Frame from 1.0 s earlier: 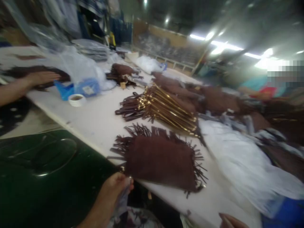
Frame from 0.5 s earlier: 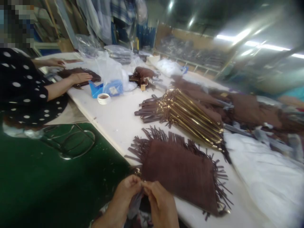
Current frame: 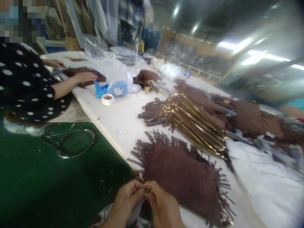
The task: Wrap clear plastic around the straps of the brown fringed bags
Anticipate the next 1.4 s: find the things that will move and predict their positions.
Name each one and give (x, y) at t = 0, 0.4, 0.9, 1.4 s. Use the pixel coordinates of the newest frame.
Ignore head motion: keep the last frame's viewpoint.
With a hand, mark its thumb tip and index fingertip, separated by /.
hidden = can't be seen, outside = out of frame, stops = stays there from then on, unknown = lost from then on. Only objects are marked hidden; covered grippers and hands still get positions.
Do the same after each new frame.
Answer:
small clear plastic sleeve: (138, 209) (144, 207) (142, 210) (142, 211)
right hand: (151, 194)/(144, 191) (155, 194)/(149, 190) (156, 199)/(151, 192) (155, 196)/(152, 195)

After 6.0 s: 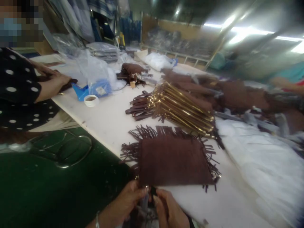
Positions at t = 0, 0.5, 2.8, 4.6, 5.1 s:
brown fringed bag with wrist strap: (172, 161) (173, 161) (171, 143) (181, 147) (181, 147)
small clear plastic sleeve: (145, 203) (144, 206) hidden (154, 165) (154, 165)
long clear plastic sleeve: hidden hidden hidden (169, 203) (117, 201)
left hand: (149, 189)/(152, 187) (148, 190)/(150, 186) (228, 203)/(243, 209) (170, 209)/(163, 211) (119, 199)/(113, 206)

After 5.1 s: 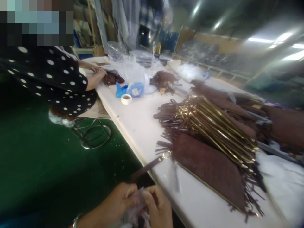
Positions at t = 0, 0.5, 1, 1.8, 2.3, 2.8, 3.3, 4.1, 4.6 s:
brown fringed bag with wrist strap: (209, 170) (207, 166) (210, 168) (208, 167) (209, 166) (201, 175) (202, 174) (203, 174) (205, 173)
long clear plastic sleeve: (139, 201) (117, 191) (122, 192) (124, 195) (130, 192) (116, 186) (137, 194) (156, 190) (153, 198)
left hand: (143, 200)/(135, 204) (121, 187)/(116, 196) (126, 190)/(120, 197) (129, 194)/(123, 198) (135, 186)/(135, 192) (121, 184)/(118, 191) (144, 188)/(140, 196) (159, 175)/(158, 181) (160, 188)/(155, 189)
right hand: (147, 191)/(146, 198) (140, 171)/(139, 173) (139, 174)/(140, 180) (140, 173)/(140, 175) (140, 176)/(140, 178) unknown

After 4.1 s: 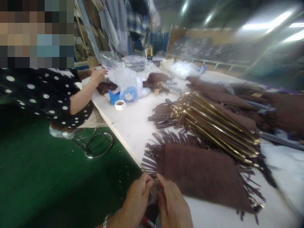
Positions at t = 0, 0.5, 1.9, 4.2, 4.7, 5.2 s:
long clear plastic sleeve: (152, 196) (148, 205) (132, 214) hidden hidden (148, 217)
left hand: (154, 179)/(154, 186) (154, 194)/(152, 195) (153, 185)/(152, 199) unknown
right hand: (163, 193)/(158, 177) (166, 185)/(163, 174) (168, 196)/(157, 189) unknown

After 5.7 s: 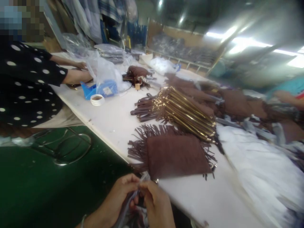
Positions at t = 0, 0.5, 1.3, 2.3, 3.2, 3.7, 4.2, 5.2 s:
long clear plastic sleeve: (129, 204) (131, 202) (134, 201) (137, 201) (137, 202) (135, 203) (138, 205) (137, 208)
left hand: (140, 186)/(141, 186) (144, 183)/(141, 188) (142, 182)/(141, 192) (143, 185)/(141, 192) (142, 189)/(141, 194) (139, 188)/(139, 195) (141, 192)/(141, 203) unknown
right hand: (146, 191)/(138, 194) (145, 188)/(140, 192) (147, 191)/(143, 175) (145, 195)/(142, 202) (145, 196)/(142, 194) (144, 194)/(142, 193) (147, 188)/(141, 198) (148, 186)/(142, 186)

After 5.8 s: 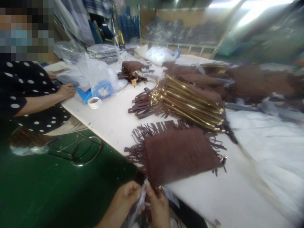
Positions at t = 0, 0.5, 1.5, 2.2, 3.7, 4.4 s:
brown fringed bag with wrist strap: (181, 155) (178, 155) (179, 156) (177, 156) (176, 159) (177, 159)
long clear plastic sleeve: (139, 205) (138, 210) (141, 196) (142, 197) (125, 216) (125, 217)
left hand: (143, 187)/(141, 195) (149, 197)/(146, 201) (146, 192)/(142, 201) (146, 192)/(152, 182) outside outside
right hand: (148, 183)/(145, 184) (147, 183)/(145, 183) (154, 189)/(153, 197) unknown

